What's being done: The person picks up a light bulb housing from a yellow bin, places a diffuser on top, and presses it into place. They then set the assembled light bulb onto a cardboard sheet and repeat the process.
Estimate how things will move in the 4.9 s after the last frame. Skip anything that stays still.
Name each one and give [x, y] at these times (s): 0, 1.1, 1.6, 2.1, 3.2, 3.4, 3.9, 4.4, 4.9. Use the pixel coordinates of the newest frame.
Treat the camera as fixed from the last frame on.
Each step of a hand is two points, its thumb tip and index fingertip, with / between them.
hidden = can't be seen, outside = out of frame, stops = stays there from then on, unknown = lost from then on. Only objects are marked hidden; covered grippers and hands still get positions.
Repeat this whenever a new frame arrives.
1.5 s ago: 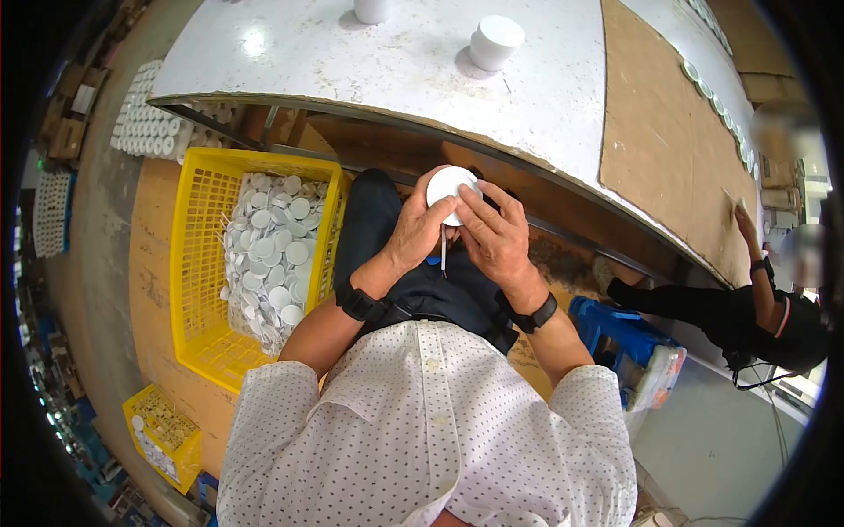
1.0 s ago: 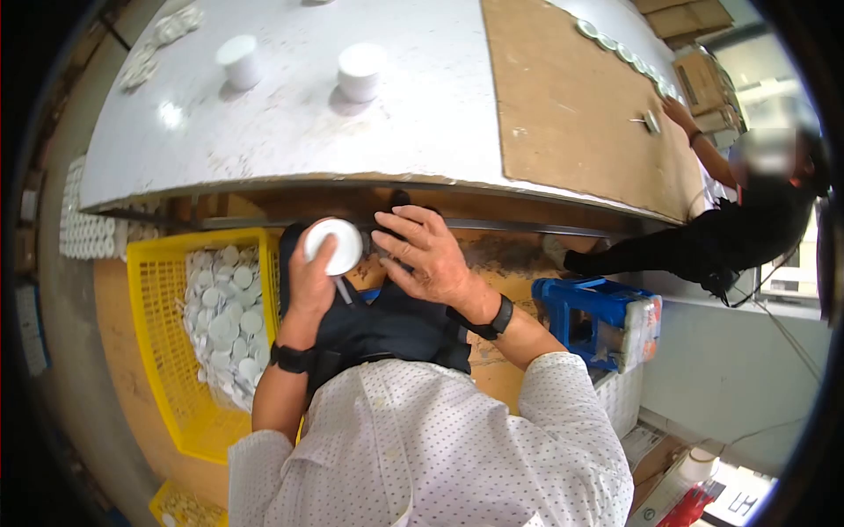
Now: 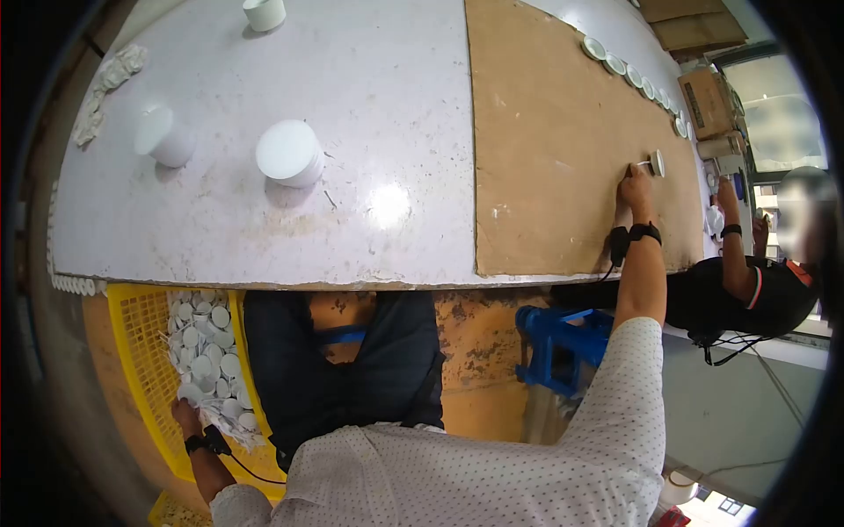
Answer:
white round lamp housing with wire: [657, 163] [423, 316] [218, 431] [217, 434] [268, 479] [278, 487] [284, 468] [285, 454] [196, 357]
white diffuser disc: hidden hidden hidden [293, 140] [352, 339] [335, 347] [325, 358] [324, 356] [197, 338]
left hand: [180, 395]/[180, 390] [336, 368]/[326, 329] [309, 365]/[286, 328] [298, 376]/[279, 346] [343, 390]/[311, 332] [344, 390]/[318, 333] [329, 374]/[317, 334] [325, 369]/[315, 336] [201, 342]/[189, 327]
right hand: [629, 179]/[630, 165] [455, 342]/[455, 339] [348, 341]/[359, 334] [307, 134]/[329, 152] [365, 331]/[358, 333] [350, 343]/[348, 336] [335, 350]/[345, 344] [334, 350]/[349, 346] [532, 240]/[527, 237]

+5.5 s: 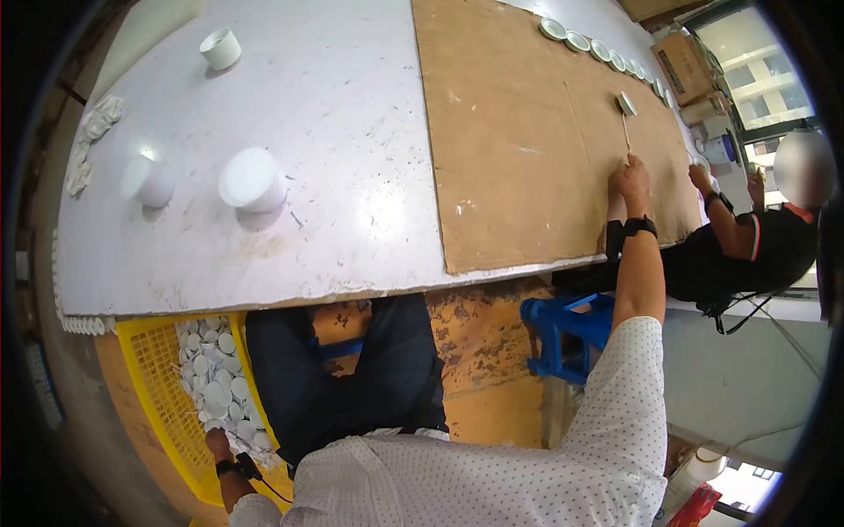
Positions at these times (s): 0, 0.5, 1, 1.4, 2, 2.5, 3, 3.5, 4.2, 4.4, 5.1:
white round lamp housing with wire: [625, 104] [624, 112] [557, 194] [542, 224] [346, 381] [273, 408] [240, 425] [243, 426] [261, 423] [267, 426] [270, 426]
white diffuser disc: hidden hidden hidden hidden hidden hidden [251, 172] [283, 198] [314, 228] [311, 247] [298, 364]
left hand: [215, 428]/[215, 429] [234, 417]/[236, 418] [245, 373]/[240, 365] [277, 363]/[276, 350] [385, 368]/[361, 309] [336, 376]/[299, 335] [306, 390]/[271, 356] [303, 391]/[273, 359] [316, 387]/[285, 354] [322, 387]/[289, 353] [310, 380]/[283, 344]
right hand: [623, 163]/[628, 156] [616, 163]/[615, 159] [550, 276]/[556, 270] [521, 288]/[521, 294] [372, 399]/[378, 398] [349, 406]/[353, 400] [269, 171]/[293, 183] [292, 189]/[299, 206] [320, 228]/[322, 233] [320, 243]/[323, 252] [312, 360]/[310, 346]

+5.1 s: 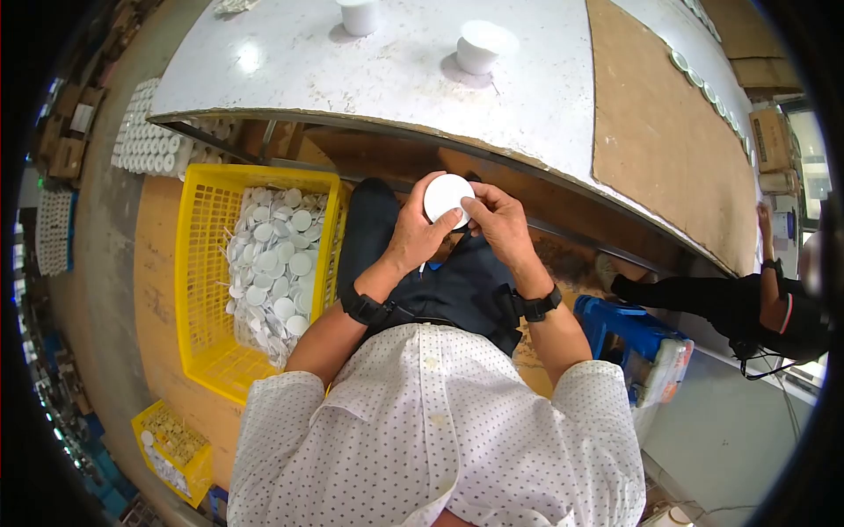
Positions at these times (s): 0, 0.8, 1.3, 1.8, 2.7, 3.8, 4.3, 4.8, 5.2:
white round lamp housing with wire: [448, 202] [447, 206] [317, 213] hidden hidden hidden hidden hidden hidden
white round lamp housing with wire: hidden [703, 144] [703, 144] [701, 143] [598, 145] [422, 206] [421, 203] [455, 198] [451, 199]
white diffuser disc: [448, 199] [447, 205] [317, 212] hidden hidden hidden hidden hidden hidden
white diffuser disc: hidden hidden hidden hidden hidden [489, 37] [520, 106] [456, 196] [450, 199]
left hand: [460, 212]/[443, 176] [453, 211]/[446, 181] [313, 207]/[313, 199] [269, 294]/[260, 283] [357, 225]/[358, 214] [436, 227]/[420, 192] [434, 225]/[418, 186] [467, 220]/[449, 174] [460, 210]/[446, 176]
right hand: [466, 199]/[462, 191] [461, 202]/[473, 208] [650, 150]/[650, 156] [680, 162]/[684, 170] [587, 223]/[584, 218] [513, 43]/[517, 61] [529, 104]/[524, 110] [477, 195]/[475, 196] [462, 196]/[470, 195]

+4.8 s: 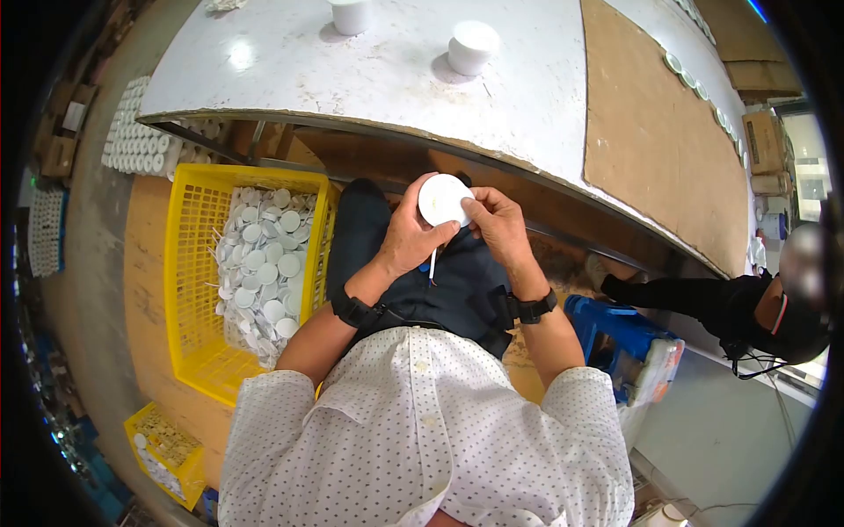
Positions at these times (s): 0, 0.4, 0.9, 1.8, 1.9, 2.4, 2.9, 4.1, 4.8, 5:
white round lamp housing with wire: hidden hidden hidden hidden hidden [753, 146] [753, 146] [645, 163] [420, 178] [384, 206]
left hand: [456, 223]/[438, 176] [449, 214]/[435, 179] [437, 216]/[430, 185] [249, 278]/[243, 273] [266, 269]/[265, 263] [357, 218]/[361, 210] [360, 228]/[364, 222] [444, 230]/[446, 215] [453, 213]/[429, 176] [438, 229]/[414, 190]
right hand: [467, 198]/[464, 199] [452, 199]/[460, 198] [442, 205]/[458, 213] [549, 171]/[550, 177] [558, 166]/[561, 168] [602, 173]/[608, 168] [670, 148]/[673, 161] [570, 246]/[565, 240] [516, 177]/[521, 181] [503, 49]/[513, 69]

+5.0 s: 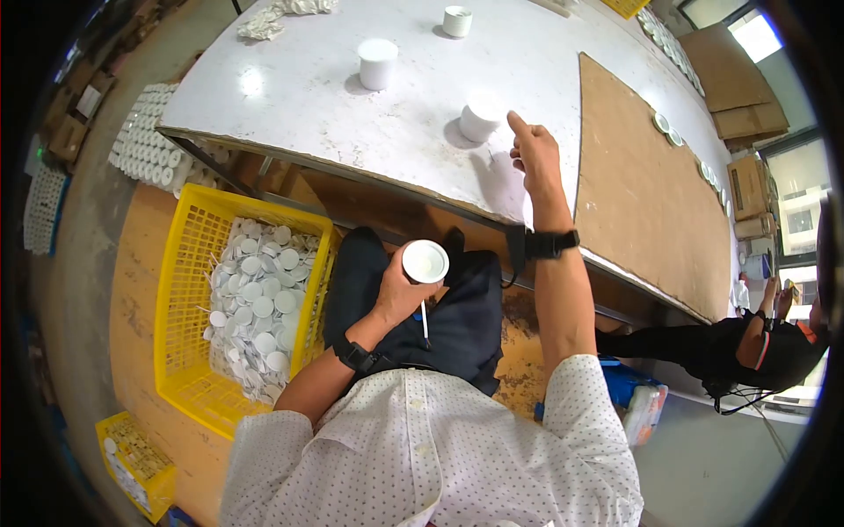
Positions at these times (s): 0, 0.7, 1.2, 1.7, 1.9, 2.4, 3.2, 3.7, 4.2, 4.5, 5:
white round lamp housing with wire: [425, 262] [385, 255] [457, 250] [493, 263] [491, 265] [464, 262] [334, 248] hidden hidden hidden hidden
white round lamp housing with wire: hidden hidden hidden hidden hidden hidden [711, 207] [711, 207] [673, 176] [664, 176] [622, 184]
white diffuser disc: [488, 105] [512, 138] [480, 239] [453, 257] [451, 260] [436, 263] [331, 244] hidden hidden hidden hidden
left hand: [439, 281]/[420, 244] [428, 279]/[407, 244] [447, 273]/[432, 225] [460, 272]/[450, 235] [455, 272]/[450, 236] [438, 266]/[436, 242] [332, 250]/[327, 231] [230, 303]/[225, 295] [264, 321]/[260, 314] [283, 320]/[280, 313] [335, 270]/[334, 260]
right hand: [510, 120]/[517, 139] [525, 136]/[521, 145] [487, 233]/[487, 240] [457, 256]/[468, 255] [453, 258]/[468, 261] [439, 263]/[459, 266] [485, 243]/[489, 244] [584, 216]/[583, 222] [640, 180]/[642, 177] [630, 201]/[629, 202] [622, 218]/[627, 217]

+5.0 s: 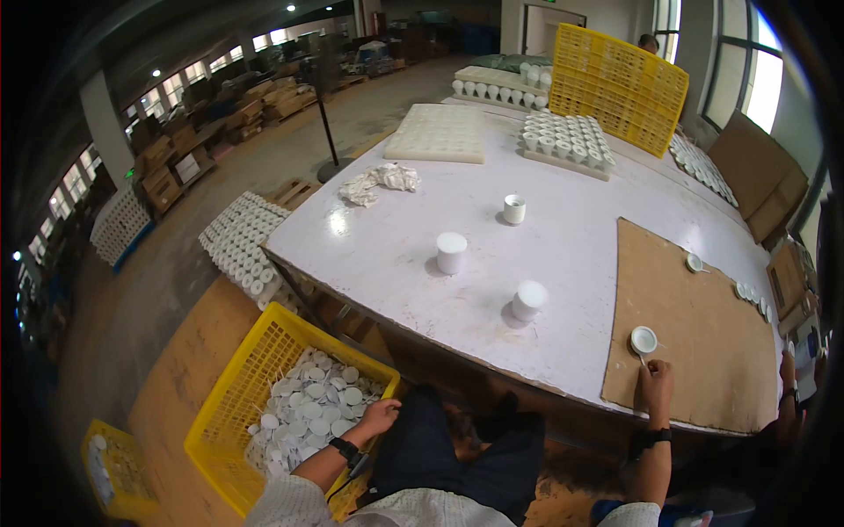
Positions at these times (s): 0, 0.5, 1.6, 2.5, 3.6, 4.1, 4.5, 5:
white round lamp housing with wire: [644, 340] [639, 368] [458, 401] [427, 416] [448, 399] [471, 392] [471, 399] [467, 401]
white diffuser disc: hidden hidden hidden [539, 293] [519, 365] [491, 396] [473, 396] [473, 399]
left hand: [396, 412]/[396, 404] [426, 421]/[430, 413] [473, 419]/[459, 387] [462, 426]/[448, 395] [467, 414]/[456, 385] [482, 411]/[479, 378] [476, 398]/[477, 380] [469, 401]/[472, 383]
right hand: [649, 368]/[654, 366] [637, 391]/[639, 394] [545, 330]/[548, 338] [554, 293]/[555, 304] [526, 365]/[524, 367] [507, 406]/[502, 394] [490, 419]/[482, 401] [482, 420]/[476, 408]

